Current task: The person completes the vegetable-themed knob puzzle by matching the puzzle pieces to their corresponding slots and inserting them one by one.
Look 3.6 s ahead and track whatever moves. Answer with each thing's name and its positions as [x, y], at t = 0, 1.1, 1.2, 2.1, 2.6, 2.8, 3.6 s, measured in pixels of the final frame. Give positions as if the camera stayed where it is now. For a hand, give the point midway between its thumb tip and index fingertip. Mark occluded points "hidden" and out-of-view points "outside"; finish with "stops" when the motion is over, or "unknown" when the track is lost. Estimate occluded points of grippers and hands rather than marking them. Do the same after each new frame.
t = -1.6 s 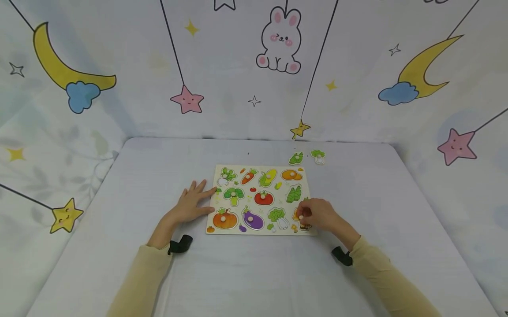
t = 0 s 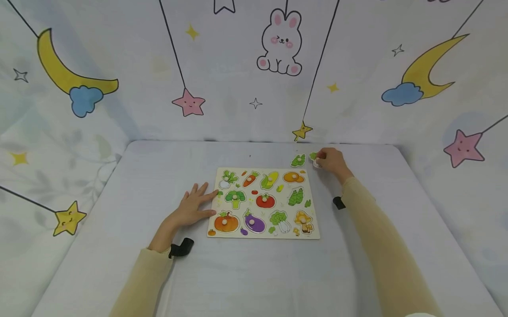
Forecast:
green and white cabbage puzzle piece: [316, 159] [279, 221] stops
green pea pod puzzle piece: [298, 161] [298, 161] [298, 161] [298, 161] [297, 161] [297, 161] [294, 197]
right hand: [319, 160] [280, 224] [281, 224] [301, 157] [300, 160] [301, 160] [297, 195]

